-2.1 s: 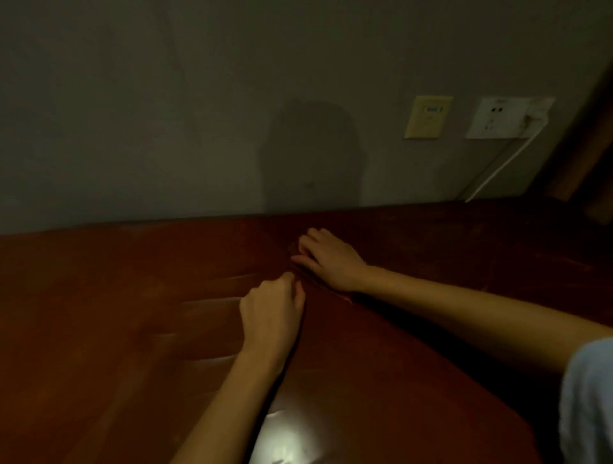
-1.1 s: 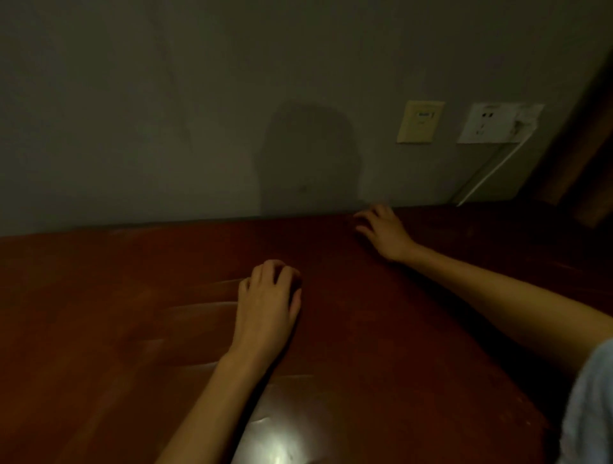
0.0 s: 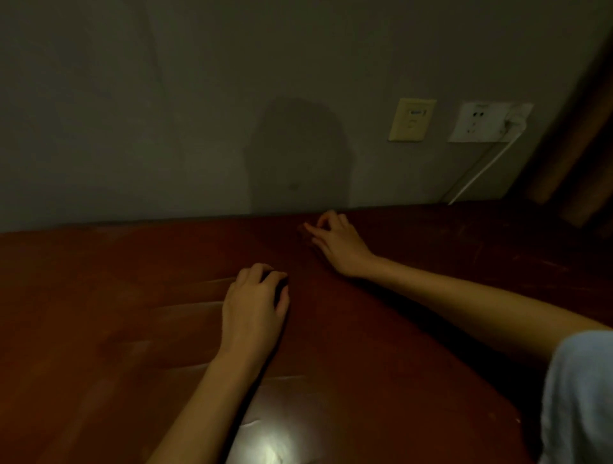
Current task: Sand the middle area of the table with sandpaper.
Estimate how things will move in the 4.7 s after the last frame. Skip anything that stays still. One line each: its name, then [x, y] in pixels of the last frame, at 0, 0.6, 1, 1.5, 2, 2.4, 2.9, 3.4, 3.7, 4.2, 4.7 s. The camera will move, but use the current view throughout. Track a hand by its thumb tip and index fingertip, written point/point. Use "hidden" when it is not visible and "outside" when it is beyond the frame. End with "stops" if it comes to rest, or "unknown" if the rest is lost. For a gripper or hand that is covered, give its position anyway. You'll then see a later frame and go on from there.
small dark reddish-brown piece of sandpaper: [308, 232] [319, 234] [390, 219] [359, 231] [356, 297] [389, 259] [372, 276] [373, 433] [398, 273] [455, 349] [444, 373]
left hand: [282, 289]/[282, 276] [281, 289]/[280, 276] [279, 285]/[279, 273] [279, 284]/[280, 272] [279, 289]/[280, 277] [279, 291]/[283, 277] [280, 293]/[285, 278] [273, 295]/[278, 279] [273, 294]/[278, 279] [295, 316]/[304, 302] [322, 345]/[328, 322]
right hand: [314, 236]/[307, 218] [322, 237]/[317, 218] [391, 225]/[391, 211] [360, 236]/[358, 221] [360, 307]/[352, 277] [392, 268]/[386, 247] [378, 279]/[369, 257] [397, 432]/[356, 415] [413, 280]/[390, 257] [479, 361]/[445, 323] [470, 386]/[433, 347]

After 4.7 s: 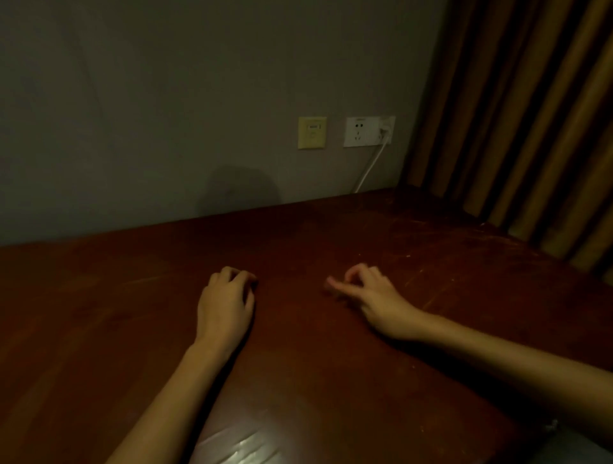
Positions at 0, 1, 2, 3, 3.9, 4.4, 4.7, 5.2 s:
small dark reddish-brown piece of sandpaper: [333, 288] [323, 258] [396, 315] [299, 354] [450, 369] [425, 380] [497, 314] [490, 306]
left hand: [249, 284]/[253, 271] [248, 286]/[253, 272] [296, 302]/[302, 289] [293, 307]/[298, 294] [291, 309]/[296, 294] [290, 310]/[297, 297] [327, 335]/[339, 317] [366, 295]/[369, 282]
right hand: [350, 292]/[325, 273] [333, 267]/[317, 245] [406, 322]/[390, 294] [305, 365]/[300, 327] [464, 385]/[442, 344] [442, 397]/[414, 353] [505, 317]/[491, 293] [502, 316]/[482, 288]

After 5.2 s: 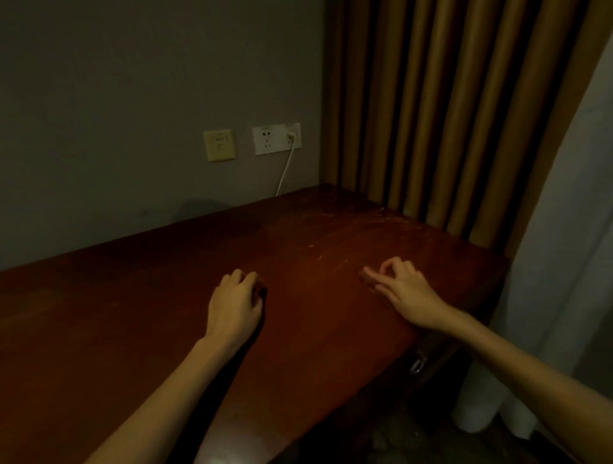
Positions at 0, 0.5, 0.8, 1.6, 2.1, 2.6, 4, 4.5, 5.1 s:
small dark reddish-brown piece of sandpaper: [368, 277] [351, 279] [319, 248] [269, 257] [294, 230] [300, 292] [320, 254] [315, 228] [299, 214]
left hand: [258, 287]/[263, 275] [238, 278]/[238, 267] [237, 279]/[238, 269] [234, 279]/[237, 269] [236, 278]/[238, 267] [230, 281]/[232, 271] [234, 286]/[237, 276] [207, 259]/[206, 251] [203, 251]/[200, 246]
right hand: [375, 283]/[361, 263] [359, 281]/[343, 263] [322, 250]/[313, 237] [276, 257]/[262, 247] [301, 231]/[288, 224] [328, 288]/[296, 296] [326, 252]/[315, 249] [318, 227]/[312, 222] [300, 214]/[296, 206]

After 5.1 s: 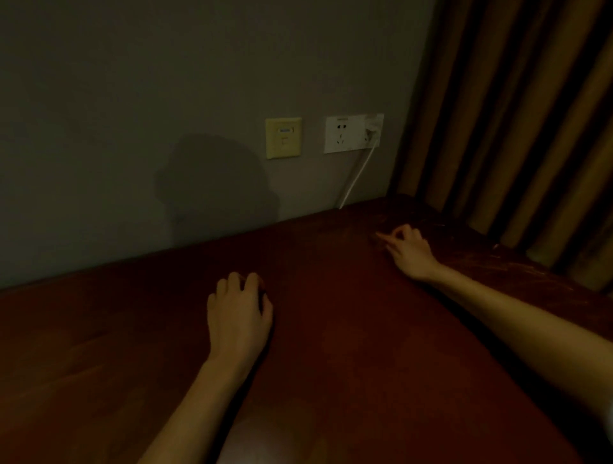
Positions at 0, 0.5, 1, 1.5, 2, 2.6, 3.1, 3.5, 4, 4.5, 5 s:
small dark reddish-brown piece of sandpaper: [381, 241] [352, 263] [271, 270] [289, 219] [350, 217] [376, 230] [343, 247] [336, 218] [412, 237] [443, 284] [413, 317]
left hand: [263, 296]/[258, 285] [261, 292]/[255, 282] [259, 289]/[252, 278] [260, 287]/[255, 273] [260, 304]/[256, 294] [258, 310]/[258, 295] [264, 293]/[265, 286] [263, 290]/[265, 282] [263, 292]/[266, 283] [358, 310]/[358, 293] [378, 323]/[374, 309]
right hand: [386, 243]/[377, 229] [363, 266]/[346, 246] [283, 270]/[262, 255] [289, 223]/[283, 210] [353, 218]/[346, 206] [382, 231]/[370, 217] [352, 248]/[336, 235] [336, 225]/[329, 212] [415, 239]/[407, 225] [453, 287]/[433, 266] [423, 322]/[399, 298]

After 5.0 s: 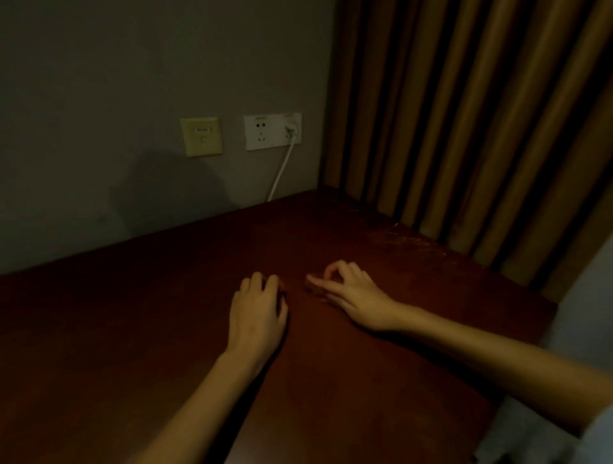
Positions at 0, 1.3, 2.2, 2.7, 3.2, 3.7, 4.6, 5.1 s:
small dark reddish-brown piece of sandpaper: [316, 286] [399, 318] [507, 277] [495, 298] [402, 407] [353, 445] [493, 274] [469, 283]
left hand: [283, 294]/[282, 282] [279, 304]/[288, 297] [367, 310]/[369, 304] [350, 329]/[354, 317] [319, 350]/[324, 338] [306, 361]/[311, 351] [316, 292]/[317, 279] [315, 290]/[314, 277]
right hand: [324, 289]/[305, 272] [413, 321]/[390, 298] [515, 278]/[507, 264] [507, 303]/[496, 281] [423, 417]/[389, 382] outside/[337, 406] [494, 276]/[494, 261] [469, 290]/[465, 267]

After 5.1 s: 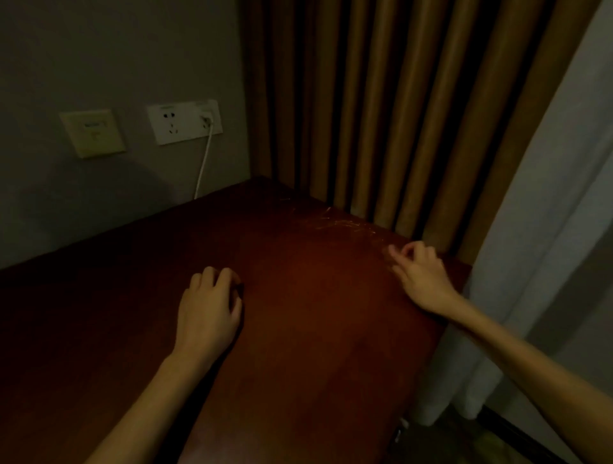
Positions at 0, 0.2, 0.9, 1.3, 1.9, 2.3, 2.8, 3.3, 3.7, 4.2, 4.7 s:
small dark reddish-brown piece of sandpaper: [392, 257] [325, 282] [338, 264] [350, 221] [284, 230] [326, 238] [314, 205] [265, 220] [318, 206] [231, 213] [238, 226]
left hand: [237, 291]/[237, 276] [239, 291]/[237, 274] [239, 290]/[238, 277] [238, 288]/[238, 277] [240, 290]/[241, 279] [241, 260]/[240, 252] [244, 255]/[246, 245] [245, 255]/[246, 245] [179, 254]/[178, 251] [178, 254]/[176, 246] [179, 254]/[175, 244]
right hand: [392, 264]/[388, 243] [331, 286]/[315, 264] [344, 269]/[331, 249] [352, 224]/[346, 211] [290, 232]/[279, 219] [329, 245]/[319, 229] [313, 206]/[309, 196] [270, 221]/[260, 209] [315, 205]/[317, 197] [234, 214]/[225, 204] [245, 226]/[232, 214]

